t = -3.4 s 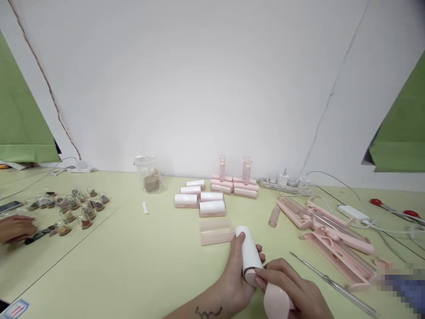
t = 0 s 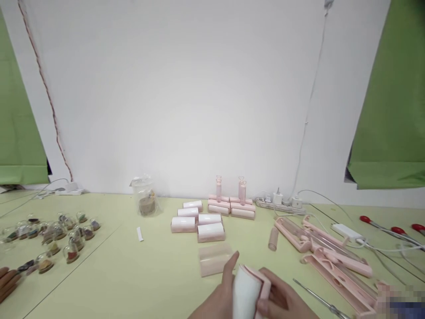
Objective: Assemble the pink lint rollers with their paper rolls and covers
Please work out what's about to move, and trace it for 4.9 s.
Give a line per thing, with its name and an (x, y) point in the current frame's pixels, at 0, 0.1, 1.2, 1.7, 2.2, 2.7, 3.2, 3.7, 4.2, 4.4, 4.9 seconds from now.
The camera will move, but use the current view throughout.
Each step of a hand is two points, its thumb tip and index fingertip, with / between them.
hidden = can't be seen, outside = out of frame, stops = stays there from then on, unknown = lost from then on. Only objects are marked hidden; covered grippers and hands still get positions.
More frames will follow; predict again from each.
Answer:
white paper roll: (245, 294) (248, 290) (250, 307) (250, 303) (251, 304) (253, 305) (247, 304) (247, 304) (250, 306) stops
pink roller frame: (262, 292) (266, 290) (250, 291) (249, 288) (250, 289) (251, 289) (245, 287) (245, 287) (253, 292) stops
translucent pink roller cover: (214, 260) (214, 260) (250, 311) (249, 310) (251, 312) (253, 315) (247, 311) (247, 311) (251, 314) stops
translucent pink handle tube: (273, 238) (273, 238) (273, 238) (258, 247) (250, 266) (252, 266) (245, 266) (245, 266) (252, 266) stops
pink handle cap with loop: hidden hidden hidden hidden hidden hidden hidden hidden (325, 236) (304, 225) (259, 243)
left hand: (253, 318)/(234, 255) (247, 315)/(231, 250) (231, 306)/(225, 265) (233, 308)/(226, 267) (234, 309)/(228, 270) (233, 307)/(228, 264) unknown
right hand: (259, 293)/(252, 284) (261, 285)/(254, 276) (260, 253)/(248, 247) (256, 247)/(258, 248) (254, 277)/(253, 272) (253, 285)/(247, 274) (315, 232)/(308, 234) (316, 233)/(311, 234) (331, 254)/(317, 238) (308, 233)/(301, 229) (248, 250)/(256, 248)

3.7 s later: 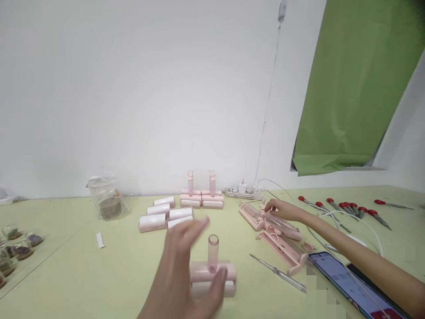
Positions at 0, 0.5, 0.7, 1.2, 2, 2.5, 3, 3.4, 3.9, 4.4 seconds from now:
white paper roll: (212, 286) (215, 287) (215, 286) (215, 287) (220, 287) (221, 286) (221, 288) (215, 241) (211, 213) (215, 213)
pink roller frame: (212, 271) (217, 274) (217, 275) (218, 275) (220, 273) (219, 274) (221, 275) (210, 270) (211, 206) (215, 206)
translucent pink roller cover: (213, 292) (215, 293) (215, 294) (215, 294) (220, 293) hidden hidden hidden (210, 216) (215, 216)
translucent pink handle tube: (212, 253) (218, 251) (218, 252) (217, 252) (216, 249) (215, 247) (214, 253) (212, 252) (213, 194) (215, 195)
pink handle cap with loop: hidden (273, 215) (256, 208) (212, 230) (211, 228) (211, 225) (211, 228) (213, 229) (214, 180) (216, 183)
white paper roll: (179, 222) (179, 222) (179, 222) (179, 222) (179, 222) (179, 222) (179, 222) (179, 222) (179, 222) (180, 234)
right hand: (268, 214)/(265, 215) (277, 229)/(269, 218) (260, 215)/(256, 213) (210, 237)/(218, 235) (209, 237)/(209, 234) (201, 236)/(185, 238) (205, 242)/(197, 239) (220, 280)/(212, 260) (215, 208)/(216, 198) (182, 243)/(182, 229)

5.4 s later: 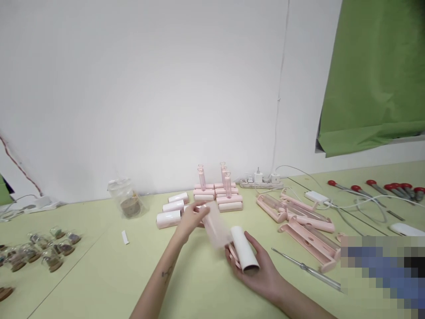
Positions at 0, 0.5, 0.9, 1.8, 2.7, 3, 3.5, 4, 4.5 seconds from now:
white paper roll: (244, 249) (240, 262) (236, 285) (217, 257) (231, 266) (229, 273) (220, 270) (223, 271) (224, 264)
translucent pink roller cover: (214, 224) (208, 241) (204, 241) stops
round pink end cap: (232, 252) (226, 266) (210, 248) (199, 249) (229, 277) (227, 302) (228, 298) (229, 294) (236, 286)
round pink end cap: hidden (230, 277) (235, 273) (243, 266) hidden hidden hidden hidden hidden
pink roller frame: (271, 207) (271, 207) (271, 207) (271, 207) (271, 207) (271, 207) (271, 208) (271, 196) (241, 263)
left hand: (209, 208)/(206, 208) (212, 258)/(208, 234) (207, 244)/(214, 232) (202, 255)/(200, 231) (233, 298)/(208, 235) (232, 245)/(234, 242) (222, 244)/(230, 257) (222, 243)/(229, 252) (222, 240)/(221, 238)
right hand: (243, 233)/(231, 237) (240, 240)/(224, 242) (230, 256)/(216, 272) (236, 242)/(228, 238) (231, 287)/(232, 229) (240, 277)/(231, 216) (262, 197)/(264, 197) (263, 191)/(259, 198) (235, 247)/(229, 240)

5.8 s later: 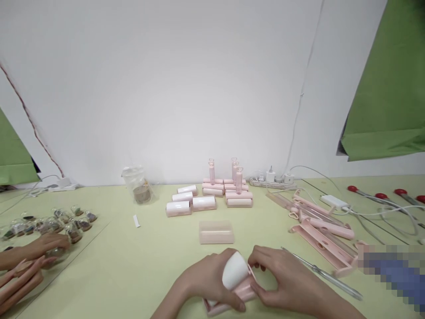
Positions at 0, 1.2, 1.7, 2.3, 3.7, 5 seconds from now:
white paper roll: (232, 271) (231, 283) (237, 244) (225, 246) (247, 267) (247, 269)
translucent pink roller cover: (216, 232) (216, 232) (214, 235) (225, 255) (247, 274) (247, 275)
round pink end cap: (248, 268) (247, 279) hidden hidden hidden hidden
pink roller frame: (232, 297) (231, 304) (249, 246) (228, 239) (245, 254) (246, 256)
left hand: (246, 312)/(241, 269) (236, 317)/(245, 278) (227, 261)/(208, 209) (228, 255)/(215, 222) (235, 273)/(232, 249) (237, 276)/(233, 246)
right hand: (260, 281)/(252, 275) (257, 291)/(257, 282) (246, 230)/(243, 227) (225, 242)/(216, 233) (325, 234)/(349, 241) (252, 241)/(249, 248)

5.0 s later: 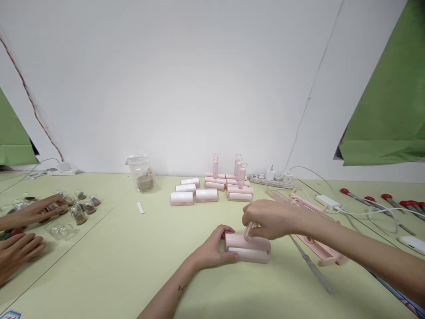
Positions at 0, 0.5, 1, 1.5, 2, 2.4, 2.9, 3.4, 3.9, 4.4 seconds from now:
white paper roll: (248, 253) (249, 255) (249, 254) (253, 256) (251, 254) (251, 254) (252, 257) (259, 258) (240, 233) (238, 202)
translucent pink roller cover: (248, 259) (249, 260) (249, 260) (253, 262) (251, 259) (251, 260) (252, 263) (259, 264) (239, 238) (238, 206)
pink roller frame: (248, 243) (248, 243) (248, 243) (258, 246) (255, 245) (254, 245) (254, 246) (259, 247) (242, 225) (240, 197)
translucent pink handle tube: (250, 229) (249, 227) (249, 226) (254, 226) (251, 227) (252, 226) (253, 225) (254, 226) (245, 211) (243, 184)
pink handle cap with loop: hidden hidden hidden hidden (256, 211) (255, 211) (263, 208) (258, 208) (248, 195) (245, 170)
left hand: (238, 260)/(234, 234) (239, 259)/(234, 235) (240, 238)/(223, 197) (269, 220)/(256, 228) (266, 221)/(256, 228) (262, 224)/(254, 229) (269, 229)/(260, 223) (255, 202)/(255, 220) (219, 191)/(218, 190) (185, 204)/(171, 194)
right hand: (256, 229)/(252, 235) (252, 234)/(246, 232) (284, 181)/(285, 187) (285, 209)/(288, 210) (252, 201)/(251, 213) (250, 204)/(251, 214) (251, 209)/(245, 217) (251, 206)/(238, 212) (246, 236)/(244, 227) (244, 203)/(247, 192)

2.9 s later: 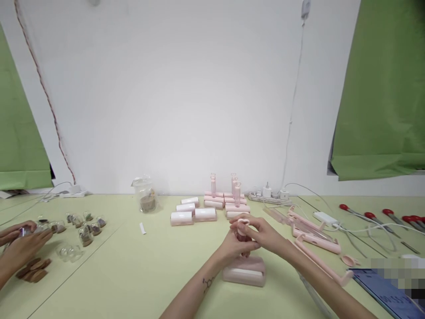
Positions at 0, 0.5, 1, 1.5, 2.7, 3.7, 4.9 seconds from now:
white paper roll: (244, 275) (249, 275) (236, 252) (236, 221) (239, 219) stops
translucent pink roller cover: (244, 281) (249, 280) (236, 257) (236, 225) (239, 223) stops
pink roller frame: (245, 263) (248, 263) (237, 243) (236, 215) stops
translucent pink handle tube: (244, 241) (242, 242) (238, 229) (238, 202) stops
pink handle cap with loop: (243, 223) (242, 224) (239, 213) (239, 189) stops
white paper roll: (181, 217) (181, 217) (181, 217) (181, 217) (245, 246) (244, 268) (247, 272)
translucent pink roller cover: (182, 222) (182, 222) (182, 222) (181, 223) (224, 228) (216, 229) (216, 229)
round pink end cap: hidden hidden hidden hidden (236, 240) (227, 239) (236, 242)
left hand: (258, 245)/(251, 240) (243, 218)/(246, 236) (213, 209)/(214, 208) (185, 224)/(172, 214) (223, 212)/(220, 216) (226, 233)/(230, 231) (232, 238)/(241, 238)
right hand: (238, 225)/(235, 233) (239, 222)/(230, 229) (242, 255)/(240, 246) (241, 221)/(244, 210) (249, 234)/(239, 237) (239, 245)/(227, 260) (237, 248)/(226, 266)

